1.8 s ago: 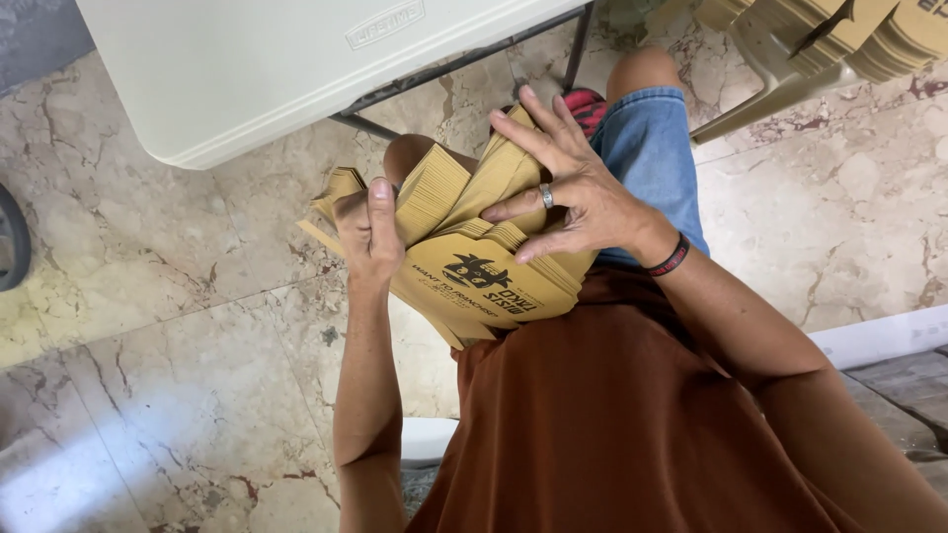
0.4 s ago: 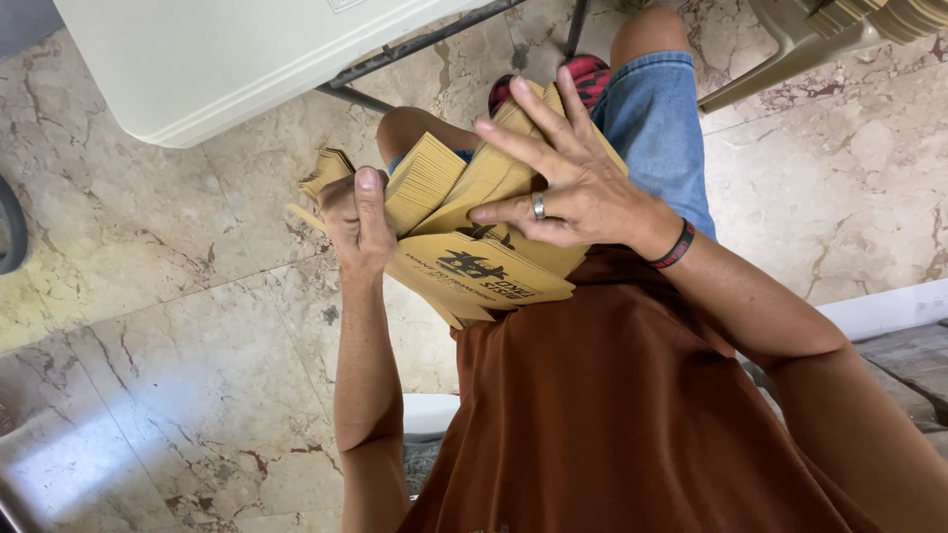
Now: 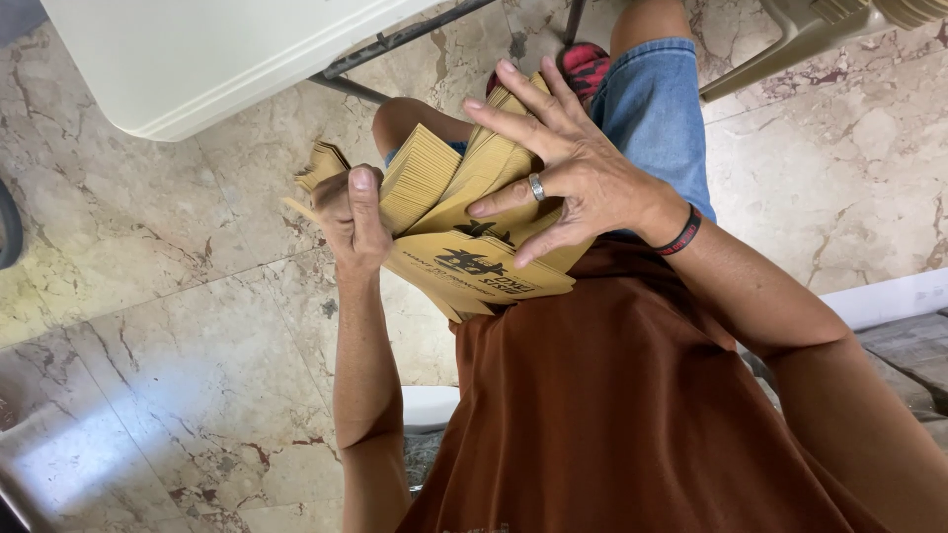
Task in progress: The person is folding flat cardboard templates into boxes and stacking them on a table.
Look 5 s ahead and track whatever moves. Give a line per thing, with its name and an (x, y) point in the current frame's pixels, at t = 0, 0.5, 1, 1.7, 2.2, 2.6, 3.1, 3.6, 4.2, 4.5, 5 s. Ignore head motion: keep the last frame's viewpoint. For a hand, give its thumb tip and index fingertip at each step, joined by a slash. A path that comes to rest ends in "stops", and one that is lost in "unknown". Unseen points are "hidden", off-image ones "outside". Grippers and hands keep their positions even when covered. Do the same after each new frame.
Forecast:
thick stack of flat cardboard box templates: (462, 225) (459, 227) (463, 225) (498, 181) (511, 167) (506, 169) (506, 169) (507, 174) (486, 197) (357, 179) (487, 211)
single flat cardboard box template: hidden hidden hidden outside outside outside outside outside (810, 121) (553, 123) (498, 187)
left hand: (363, 173)/(364, 224) (365, 179)/(362, 228) (366, 180)/(362, 227) (495, 28)/(482, 87) (497, 37)/(483, 97) (503, 32)/(486, 93) (504, 33)/(484, 92) (527, 26)/(510, 79) (482, 40)/(483, 16) (317, 164)/(330, 134) (410, 213)/(393, 194)
right hand: (506, 271)/(467, 211) (512, 267)/(472, 215) (510, 250)/(478, 213) outside outside outside outside outside outside (722, 143)/(735, 117) (591, 195)/(640, 184)

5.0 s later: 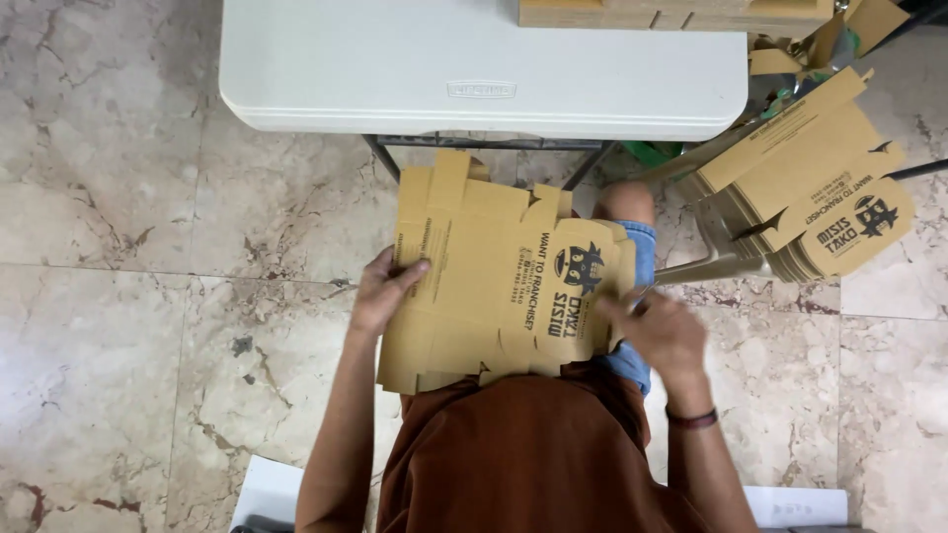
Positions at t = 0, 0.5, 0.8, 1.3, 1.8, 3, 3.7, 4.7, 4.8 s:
thick stack of flat cardboard box templates: (496, 289) (527, 287) (544, 282) (541, 296) (683, 257) outside outside outside outside
left hand: (436, 265)/(422, 246) (465, 273)/(428, 246) (479, 282)/(438, 238) (486, 321)/(478, 282) (558, 324)/(567, 272) outside outside outside outside
right hand: (586, 305)/(618, 314) (480, 195)/(530, 170) (494, 204)/(514, 197) (517, 249)/(517, 243) (785, 241)/(795, 260) outside outside outside outside

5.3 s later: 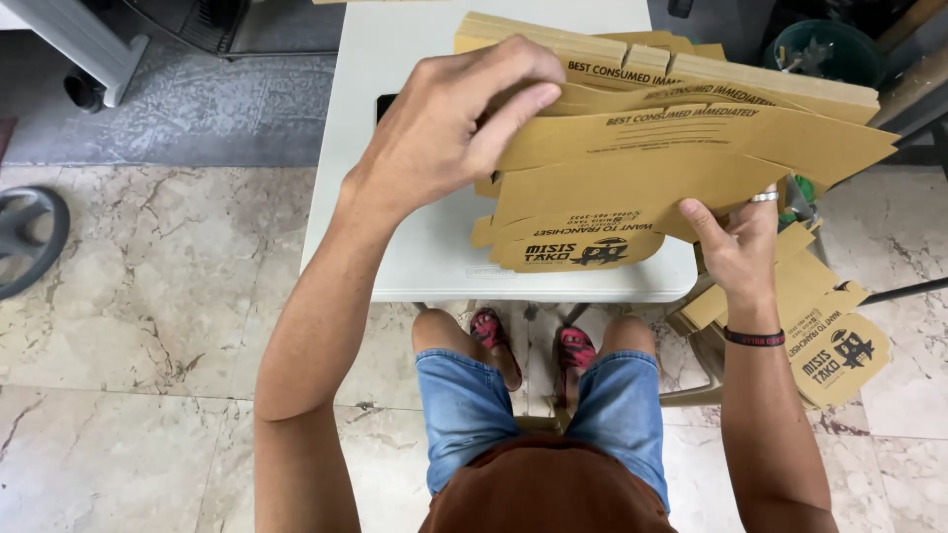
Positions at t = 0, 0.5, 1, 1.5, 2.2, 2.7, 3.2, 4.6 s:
thick stack of flat cardboard box templates: (637, 151) (627, 150) (628, 147) (622, 152) (614, 152) (603, 155) (595, 160) (607, 160)
left hand: (549, 90)/(551, 89) (482, 242)/(460, 185) (479, 209)/(485, 198) (475, 214)/(478, 208) (513, 198)/(498, 151) (497, 216)/(485, 158) (482, 226)/(476, 185) (509, 218)/(474, 158)
right hand: (683, 201)/(701, 168) (680, 202)/(702, 170) (684, 201)/(724, 159) (682, 203)/(725, 159) (684, 213)/(722, 173) (687, 221)/(737, 182) (692, 221)/(737, 174) (708, 212)/(728, 175)

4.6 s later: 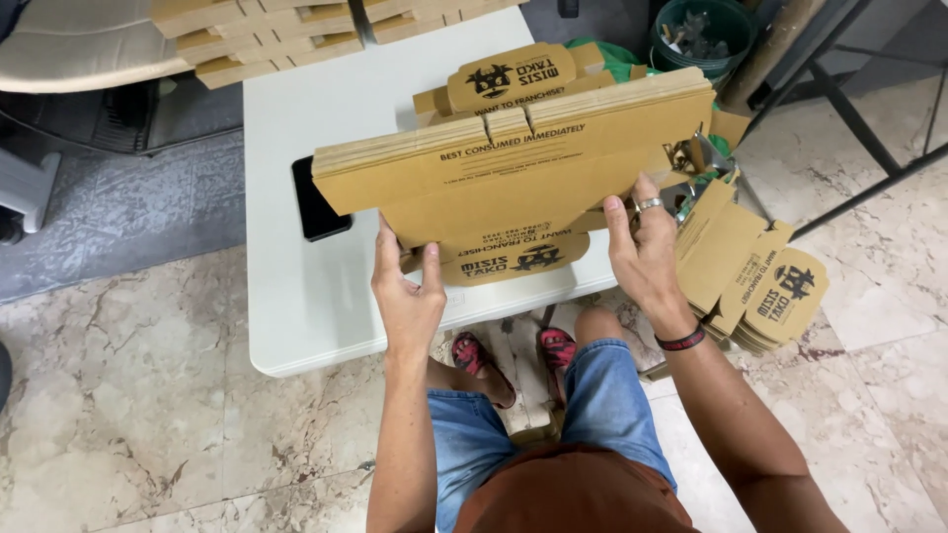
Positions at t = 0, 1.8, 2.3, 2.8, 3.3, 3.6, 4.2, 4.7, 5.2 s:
thick stack of flat cardboard box templates: (507, 178) (525, 115) (534, 113) (543, 141) (536, 132) (528, 125) (509, 111) stops
left hand: (433, 253)/(381, 207) (463, 120)/(458, 120) (420, 68)/(400, 70) (430, 101)/(416, 101) (448, 103)/(435, 104) unknown
right hand: (613, 201)/(619, 163) (598, 72)/(604, 71) (595, 206)/(614, 219) (589, 181)/(598, 197) (567, 208)/(574, 219) (523, 194)/(529, 207) (575, 234)/(586, 260) (807, 307)/(824, 321) (783, 305)/(806, 326)

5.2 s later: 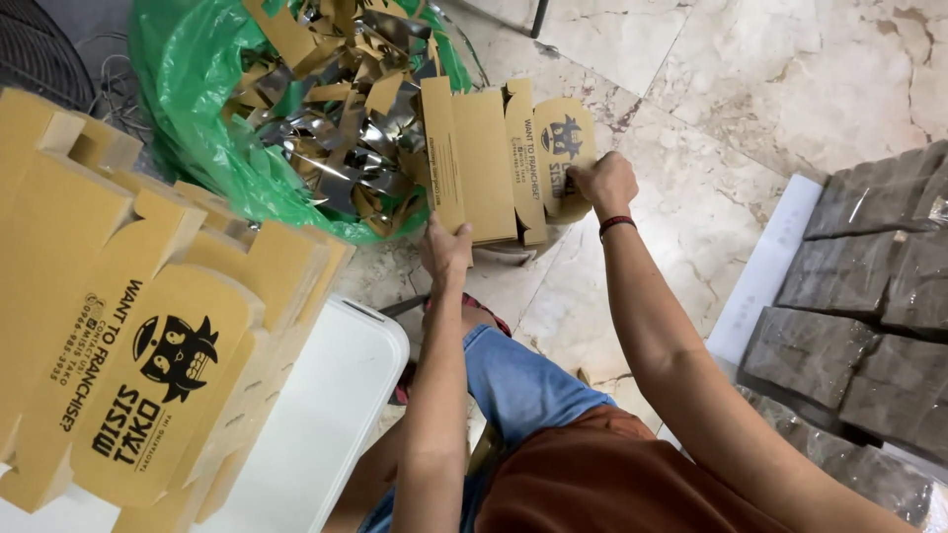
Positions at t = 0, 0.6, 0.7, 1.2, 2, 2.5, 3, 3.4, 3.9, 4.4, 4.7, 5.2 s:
bundle of flat cardboard box templates: (504, 163) (506, 162) (506, 161) (594, 164) outside outside outside outside outside outside outside outside
left hand: (466, 226)/(435, 213) (464, 227)/(433, 216) (463, 228)/(433, 216) (498, 323)/(456, 276) outside outside outside outside outside outside outside outside
right hand: (567, 173)/(598, 174) (560, 162)/(586, 163) (552, 149)/(567, 157) (676, 167)/(694, 176) outside outside outside outside/(442, 532) outside/(462, 490) outside outside outside

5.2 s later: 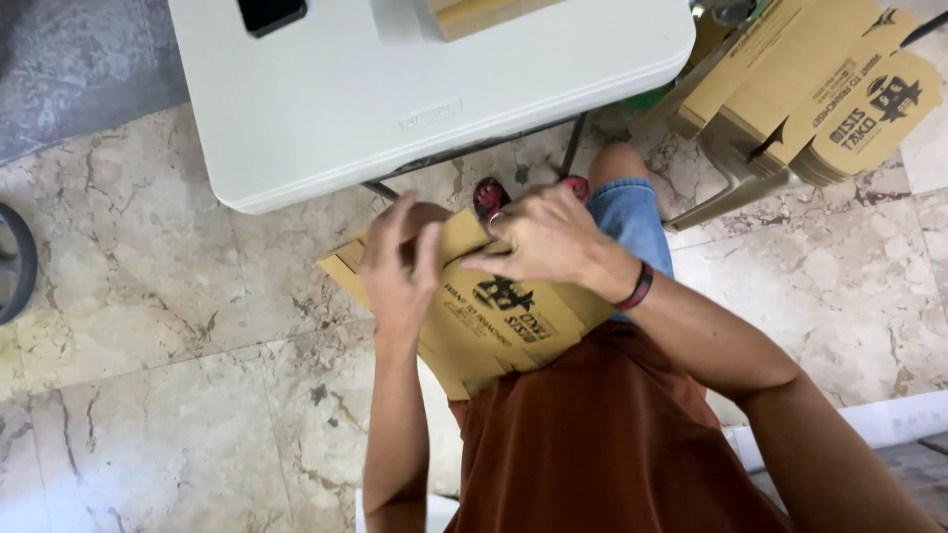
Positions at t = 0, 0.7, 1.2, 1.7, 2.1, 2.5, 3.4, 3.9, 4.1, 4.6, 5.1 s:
bundle of flat cardboard box templates: (481, 308) (475, 297) (504, 299) (506, 316) (505, 310) (505, 302) (501, 299) stops
left hand: (420, 222)/(412, 199) (405, 219)/(406, 267) (381, 241)/(400, 289) (365, 264)/(394, 312) (366, 268)/(392, 313) (370, 266)/(389, 311) (372, 262)/(388, 310) stops
right hand: (465, 264)/(517, 254) (466, 279)/(510, 252) (608, 257)/(559, 256) (580, 317)/(557, 304) (567, 288)/(536, 258) (578, 313)/(539, 273) (562, 271)/(533, 251) (563, 312)/(533, 277) (562, 308)/(533, 274) (551, 273)/(525, 242) (555, 321)/(529, 276)

